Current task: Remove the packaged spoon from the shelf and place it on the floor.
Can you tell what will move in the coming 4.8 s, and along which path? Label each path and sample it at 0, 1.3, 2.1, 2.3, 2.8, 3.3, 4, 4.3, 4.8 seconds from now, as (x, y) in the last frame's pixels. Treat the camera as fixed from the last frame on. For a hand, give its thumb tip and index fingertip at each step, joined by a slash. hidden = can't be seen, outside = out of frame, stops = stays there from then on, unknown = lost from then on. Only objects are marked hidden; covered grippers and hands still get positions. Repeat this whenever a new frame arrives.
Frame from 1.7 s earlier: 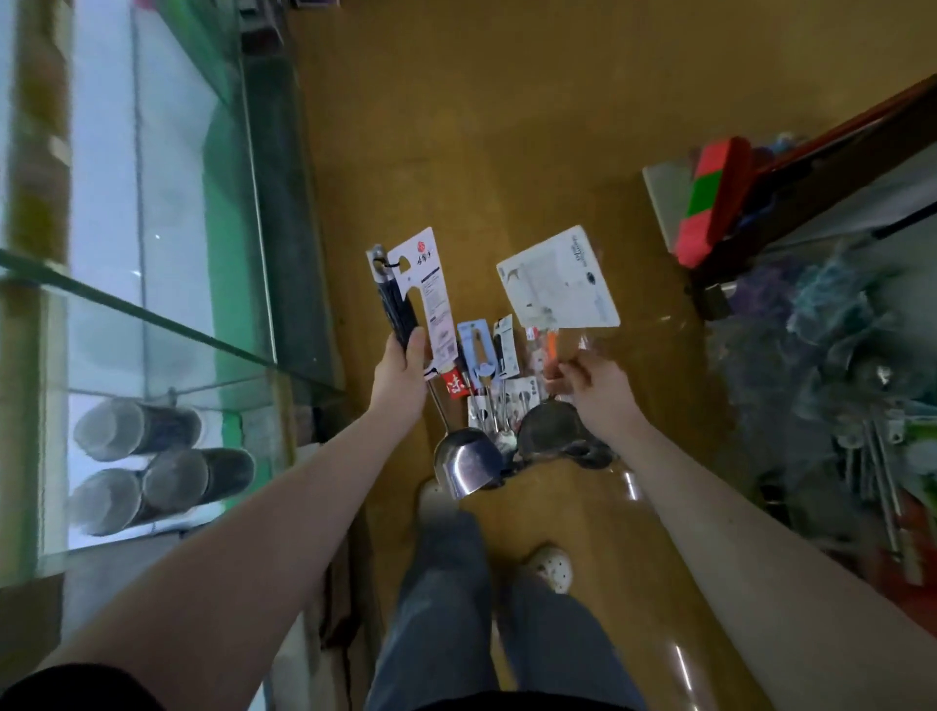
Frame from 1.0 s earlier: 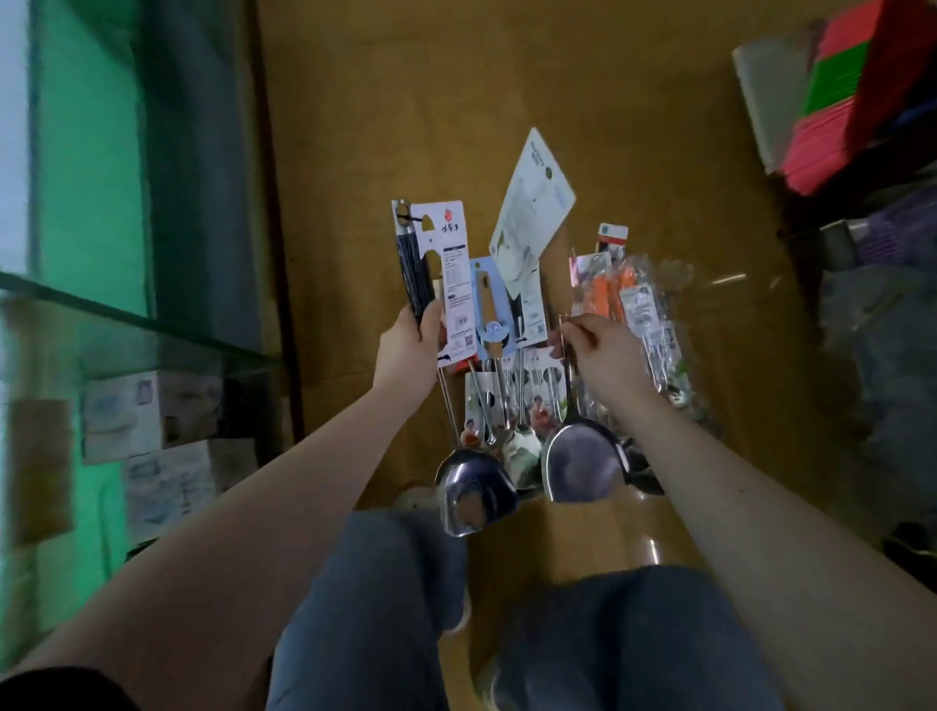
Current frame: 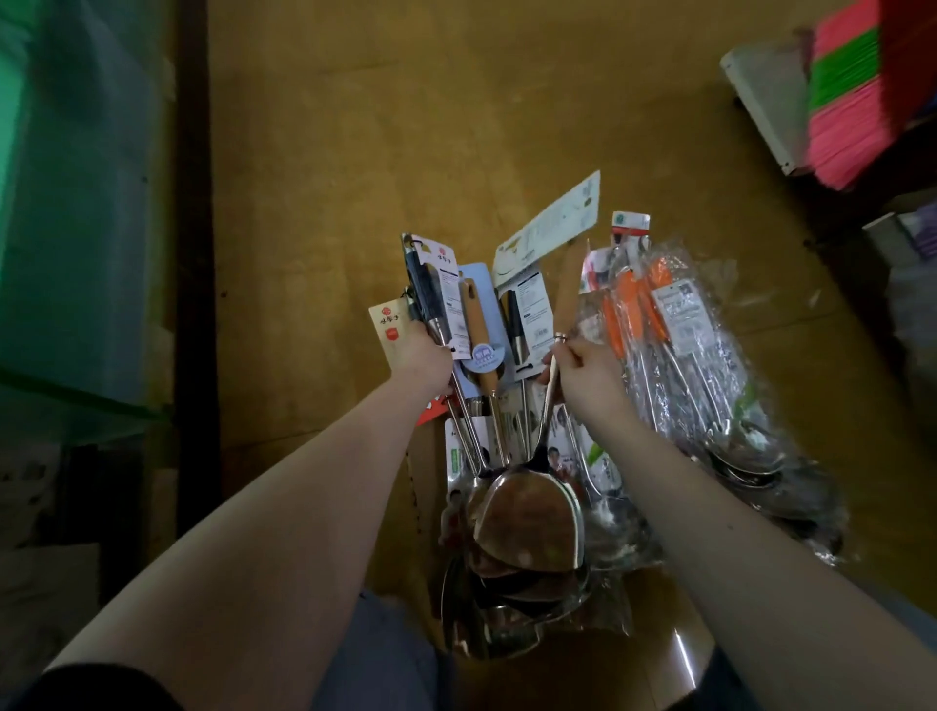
black-handled steel spatula with card: (455, 403) (470, 424) (470, 424) (470, 424) (470, 424) hidden hidden hidden hidden
wooden-handled steel spatula with card: (555, 375) (549, 379) (544, 383) (629, 398) (629, 398) hidden hidden hidden hidden
left hand: (449, 342)/(440, 331) (482, 286)/(481, 265) (492, 336)/(476, 326) (497, 338)/(480, 322) unknown
right hand: (556, 343)/(542, 362) (525, 338)/(516, 361) (522, 344)/(533, 376) (564, 350)/(569, 371) unknown

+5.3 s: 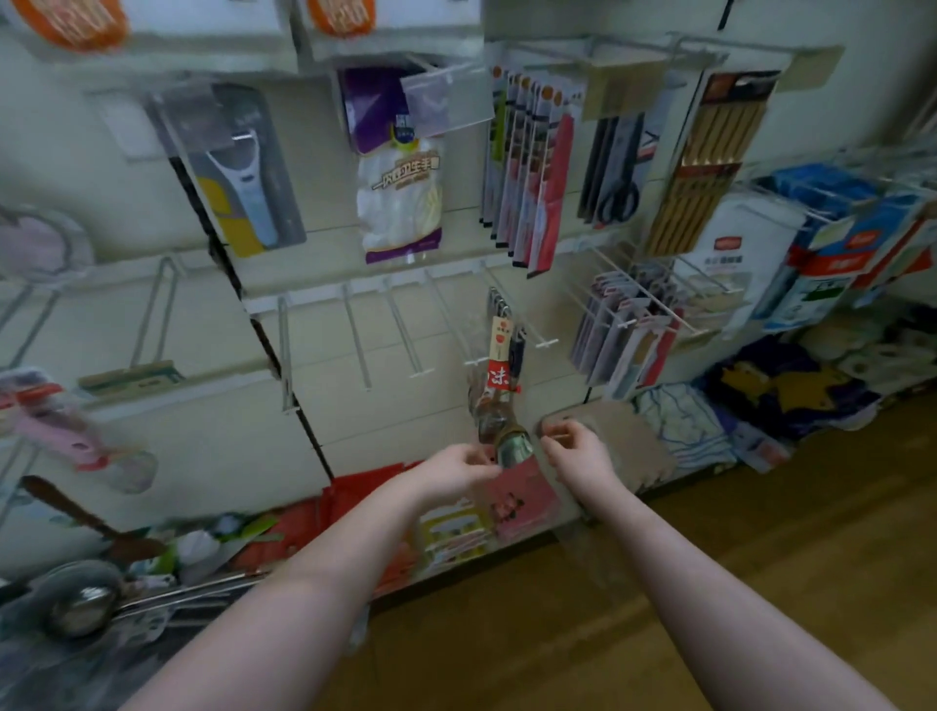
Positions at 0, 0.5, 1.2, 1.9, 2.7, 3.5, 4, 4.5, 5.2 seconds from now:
black-handled spatula with red and cream card: (501, 384) (501, 384) (502, 375) (528, 443) outside hidden hidden hidden outside
left hand: (503, 464)/(494, 467) (507, 400)/(502, 407) (491, 399)/(489, 407) (500, 453)/(495, 455) outside unknown
right hand: (544, 435)/(545, 429) (534, 367)/(540, 366) (511, 352)/(521, 347) (523, 407)/(533, 393) unknown

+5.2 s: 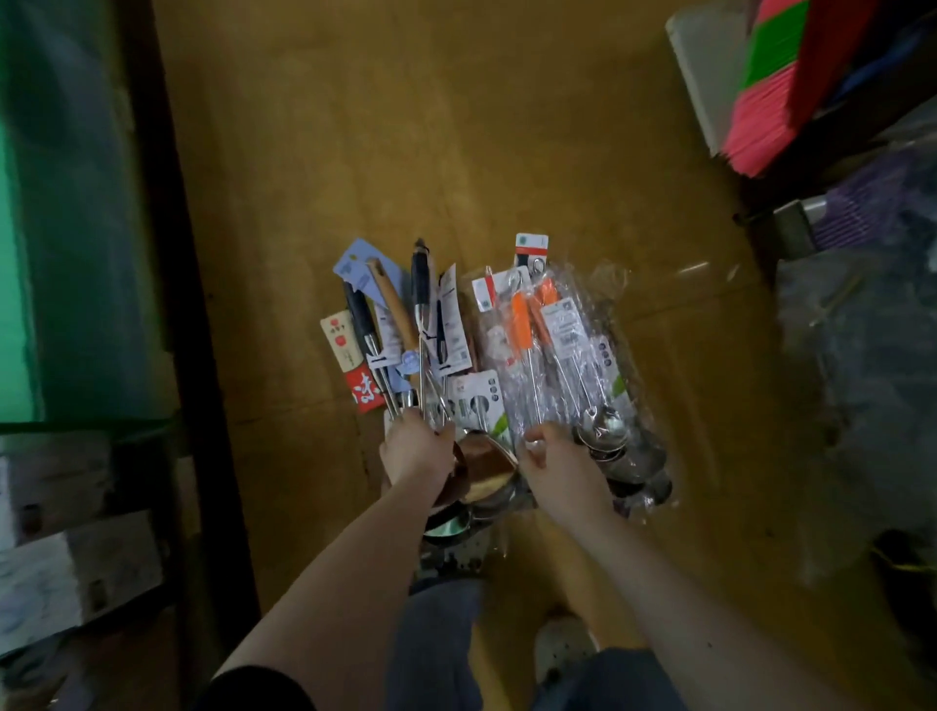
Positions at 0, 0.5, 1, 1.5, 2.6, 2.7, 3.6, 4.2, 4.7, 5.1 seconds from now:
black-handled spatula with red and cream card: (423, 367) (436, 381) (464, 375) (464, 375) hidden hidden hidden hidden hidden hidden
left hand: (449, 419)/(424, 422) (439, 460)/(422, 420) (482, 430)/(447, 398) unknown
right hand: (515, 441)/(522, 435) (526, 449)/(532, 436) (605, 490)/(606, 466) unknown

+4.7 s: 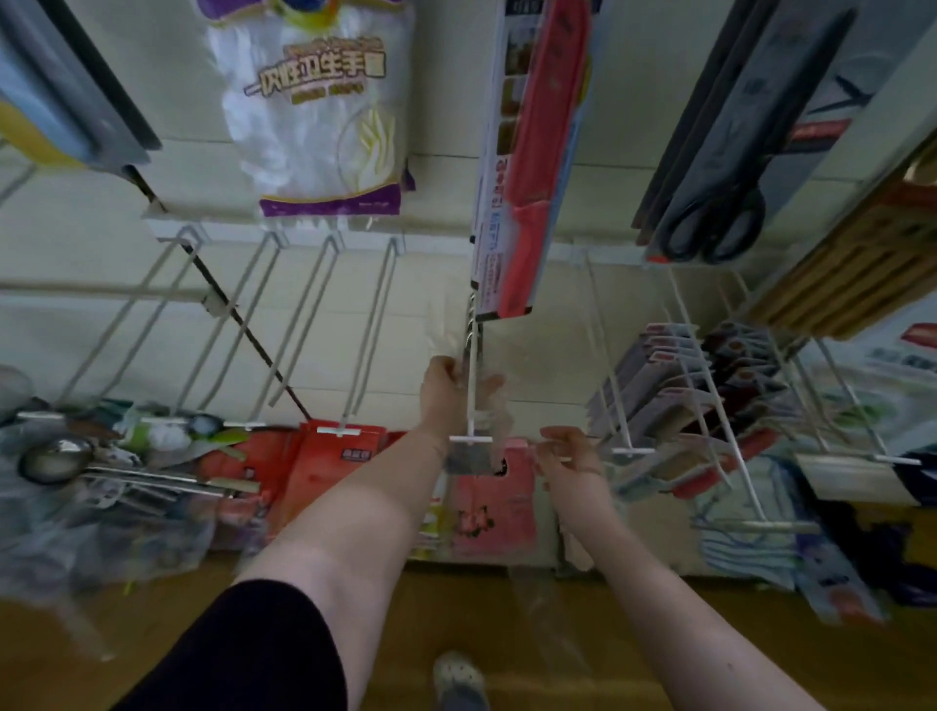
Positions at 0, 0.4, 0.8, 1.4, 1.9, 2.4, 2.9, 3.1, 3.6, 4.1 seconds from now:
steel spatula in clear plastic bag: (473, 403) (490, 462) (442, 508) (397, 514) (377, 529) (335, 578) outside outside outside outside
steel spatula in clear plastic bag: hidden hidden (464, 381) (464, 381) (459, 398) (426, 524) outside outside hidden hidden
left hand: (477, 372)/(459, 365) (500, 402)/(479, 394) (473, 463)/(454, 418) (420, 438)/(402, 439) (405, 456)/(389, 446) (328, 533)/(312, 513) outside outside unknown
right hand: (542, 443)/(539, 431) (542, 416)/(541, 405) (509, 385)/(507, 376) (454, 354)/(468, 348) (454, 376)/(469, 381) (416, 476)/(435, 458) outside outside unknown

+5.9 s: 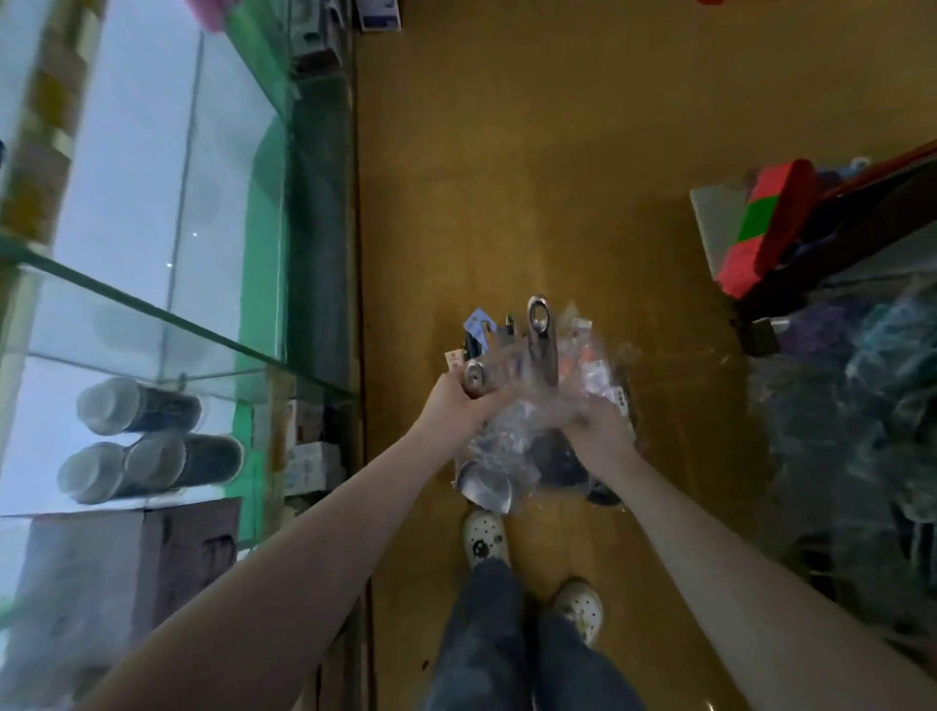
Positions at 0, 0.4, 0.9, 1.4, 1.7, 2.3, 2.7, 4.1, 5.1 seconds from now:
steel spatula in clear plastic bag: (486, 440) (466, 414) (488, 411) (486, 409) (486, 410) (491, 414) (539, 424) hidden hidden
steel spatula in clear plastic bag: (549, 399) (538, 409) (532, 405) (526, 406) (524, 406) (529, 419) (575, 422) hidden hidden
left hand: (518, 388)/(514, 377) (470, 357)/(470, 369) (497, 341)/(486, 349) (501, 351)/(484, 341) (493, 351)/(475, 333) (494, 368)/(480, 343) (576, 350)/(570, 307) unknown
right hand: (554, 416)/(550, 409) (533, 411)/(542, 402) (530, 378)/(541, 366) (523, 379)/(537, 365) (528, 380)/(536, 370) (522, 397)/(528, 381) (615, 382)/(624, 362) unknown

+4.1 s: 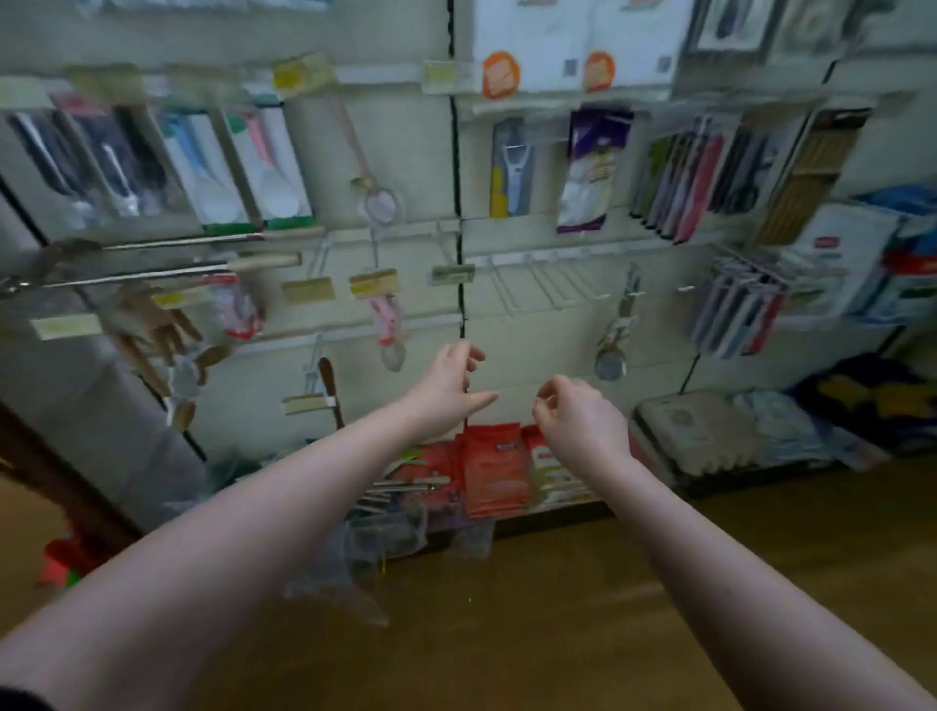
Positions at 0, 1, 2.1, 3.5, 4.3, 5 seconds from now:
steel spatula in clear plastic bag: (621, 325) (621, 325) (621, 325) (639, 354) (623, 367) (626, 376)
steel utensil in clear plastic bag: hidden hidden hidden (654, 280) (654, 280) (658, 307)
left hand: (498, 392)/(481, 359) (708, 325)/(690, 327) (652, 319)/(625, 311) (656, 325)/(647, 316) (646, 327)/(641, 328) (646, 330)/(633, 329)
right hand: (538, 392)/(540, 390) (727, 324)/(732, 323) (680, 315)/(680, 308) (668, 299)/(662, 295) (631, 297)/(631, 292) (635, 316)/(631, 311)

